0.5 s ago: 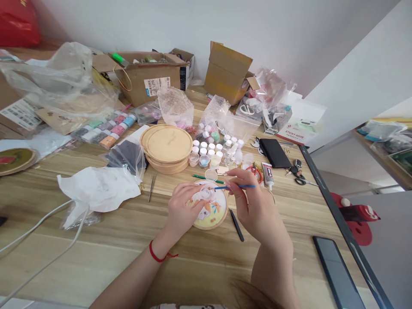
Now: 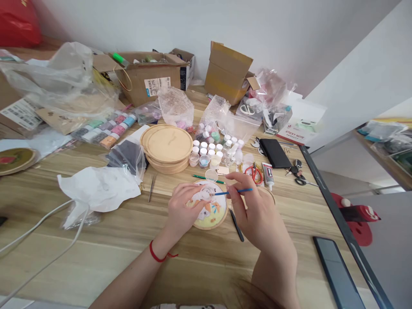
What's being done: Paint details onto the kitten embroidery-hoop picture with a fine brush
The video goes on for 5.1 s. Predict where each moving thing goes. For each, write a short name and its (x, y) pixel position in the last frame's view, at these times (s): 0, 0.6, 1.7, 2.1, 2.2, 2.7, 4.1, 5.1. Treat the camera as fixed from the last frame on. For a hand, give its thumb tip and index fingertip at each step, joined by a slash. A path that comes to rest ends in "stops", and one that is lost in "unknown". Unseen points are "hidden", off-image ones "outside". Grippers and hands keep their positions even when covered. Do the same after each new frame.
fine blue paintbrush: (231, 192) (224, 194) (225, 190) (225, 188) (230, 185) (228, 186) (229, 190) (227, 184)
right hand: (231, 190)/(225, 180) (222, 190)/(217, 181) (224, 186)/(219, 176) (227, 185)/(221, 176) (229, 184)/(223, 175) (229, 183)/(224, 174) (227, 182)/(223, 172) (228, 181)/(223, 167)

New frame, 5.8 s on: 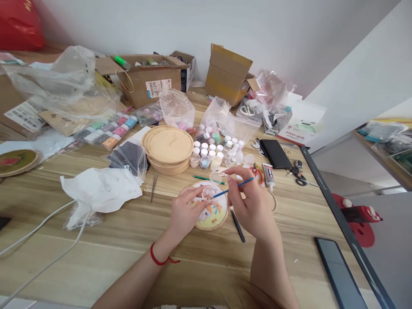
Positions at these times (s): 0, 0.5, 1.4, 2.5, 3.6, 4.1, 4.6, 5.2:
fine blue paintbrush: (232, 188) (232, 188) (248, 187) (241, 188) (239, 186) (236, 185) (228, 186) (240, 186)
right hand: (230, 181)/(224, 173) (230, 181)/(224, 174) (245, 183)/(243, 170) (235, 184)/(232, 173) (235, 181)/(233, 166) (231, 180)/(230, 166) (227, 181)/(225, 169) (234, 182)/(231, 167)

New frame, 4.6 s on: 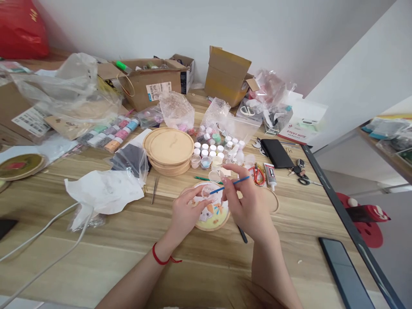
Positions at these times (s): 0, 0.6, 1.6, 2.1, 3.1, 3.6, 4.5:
fine blue paintbrush: (229, 186) (240, 186) (235, 187) (239, 187) (238, 187) (236, 186) (241, 187)
right hand: (227, 181)/(225, 169) (234, 181)/(231, 167) (232, 182)/(227, 170) (233, 181)/(228, 170) (234, 181)/(229, 171) (232, 181)/(228, 172) (238, 180)/(234, 168)

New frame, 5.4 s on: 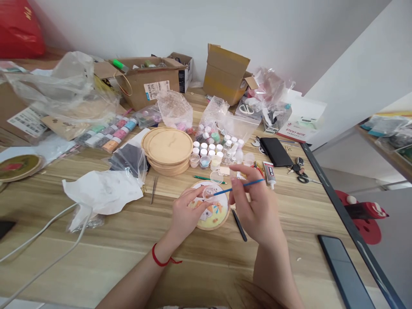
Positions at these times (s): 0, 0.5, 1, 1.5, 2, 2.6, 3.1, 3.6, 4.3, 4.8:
right hand: (235, 182)/(229, 170) (232, 183)/(226, 173) (235, 182)/(228, 171) (231, 183)/(225, 173) (232, 183)/(227, 173) (234, 182)/(228, 172) (230, 183)/(223, 175) (234, 182)/(228, 172) (231, 179)/(224, 170) (228, 186)/(223, 163)

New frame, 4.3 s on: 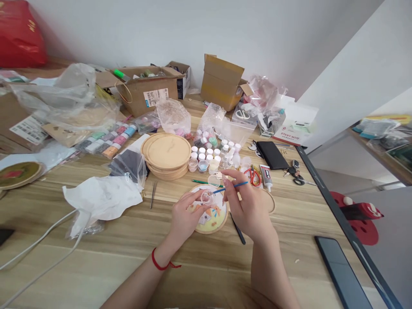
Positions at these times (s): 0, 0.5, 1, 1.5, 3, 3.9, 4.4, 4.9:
fine blue paintbrush: (229, 189) (227, 195) (234, 193) (233, 194) (237, 195) (225, 196) (237, 193) (234, 191)
right hand: (227, 183)/(221, 174) (225, 189)/(220, 167) (233, 187)/(227, 174) (234, 190)/(227, 175) (233, 190)/(226, 185) (227, 190)/(221, 188) (234, 188)/(227, 185) (234, 186)/(228, 184)

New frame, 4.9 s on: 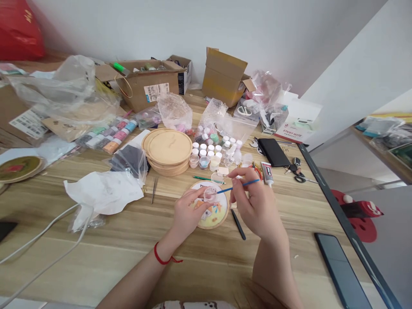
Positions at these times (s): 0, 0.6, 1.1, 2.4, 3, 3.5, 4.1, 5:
right hand: (236, 182)/(230, 180) (233, 184)/(226, 181) (230, 188)/(224, 185) (237, 182)/(232, 180) (232, 185)/(225, 178) (229, 183)/(224, 176) (231, 185)/(226, 176) (234, 181)/(227, 176)

